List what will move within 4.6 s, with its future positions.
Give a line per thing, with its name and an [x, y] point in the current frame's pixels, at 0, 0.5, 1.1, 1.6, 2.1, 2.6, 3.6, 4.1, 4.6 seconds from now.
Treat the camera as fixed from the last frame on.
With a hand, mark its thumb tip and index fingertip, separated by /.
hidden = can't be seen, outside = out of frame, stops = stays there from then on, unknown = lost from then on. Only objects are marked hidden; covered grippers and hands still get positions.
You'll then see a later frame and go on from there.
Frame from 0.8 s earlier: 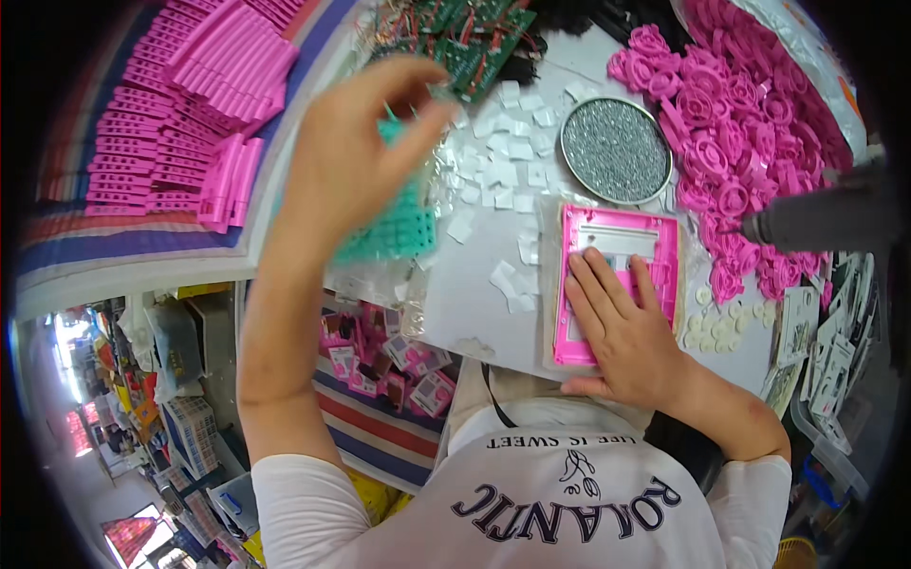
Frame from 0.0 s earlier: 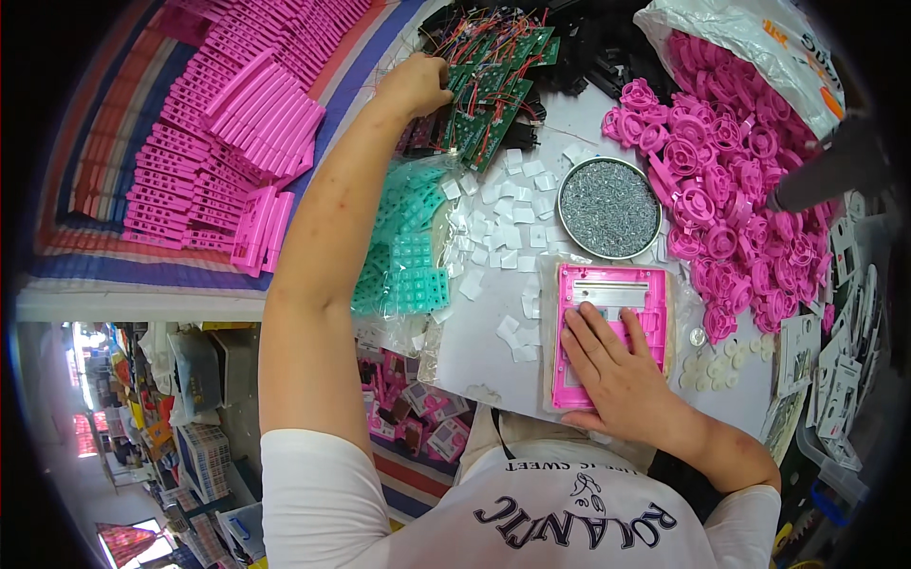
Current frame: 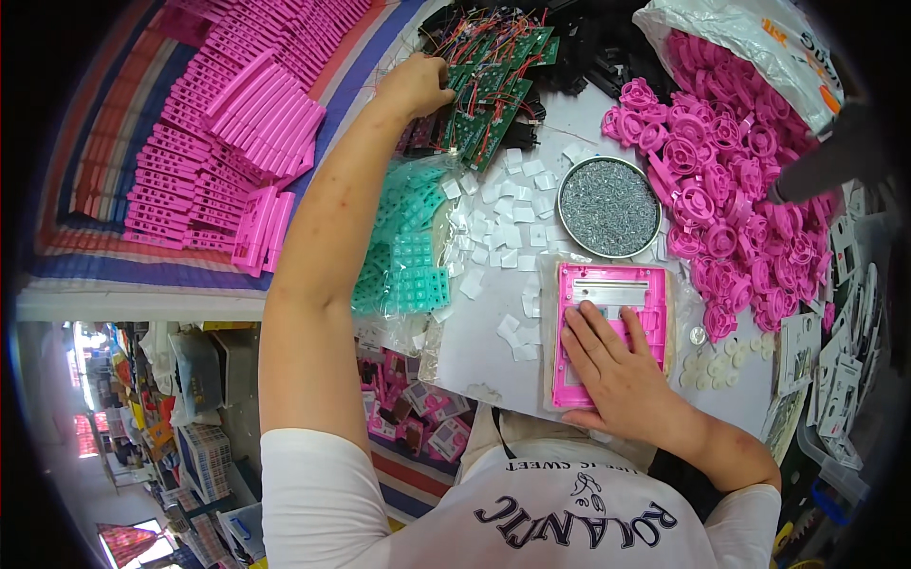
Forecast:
brown circuit board with wires: hidden hidden [427, 44] [518, 219] [525, 341] [554, 320] [607, 324] [498, 302] [500, 318]
left hand: [452, 96]/[438, 80] [445, 89]/[414, 83] [404, 61]/[393, 69] [454, 231]/[488, 226] [515, 338]/[533, 315] [502, 357]/[502, 342] [530, 392]/[545, 359] [475, 304]/[501, 294] [471, 323]/[496, 306]
right hand: [568, 418]/[571, 333] [569, 415]/[569, 332] [571, 414]/[570, 333] [621, 357]/[618, 308] [570, 338]/[574, 342] [594, 290]/[594, 310] [636, 327]/[632, 337] [613, 374]/[617, 369] [573, 353]/[565, 334]

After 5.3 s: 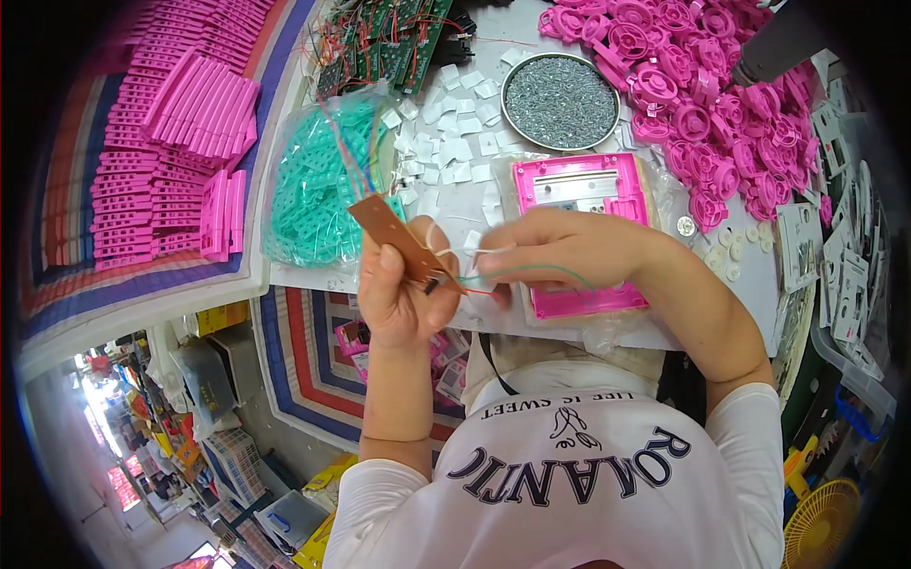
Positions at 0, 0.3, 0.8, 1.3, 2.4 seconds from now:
brown circuit board with wires: [397, 239] [400, 240] [531, 342] [546, 312] [575, 231]
left hand: [376, 247]/[396, 248] [379, 247]/[401, 230] [524, 355]/[534, 328] [532, 322]/[549, 301] [562, 383]/[540, 267]
right hand: [481, 266]/[509, 304] [626, 308]/[612, 305] [673, 422]/[642, 338] [618, 362]/[614, 331] [574, 229]/[551, 190]

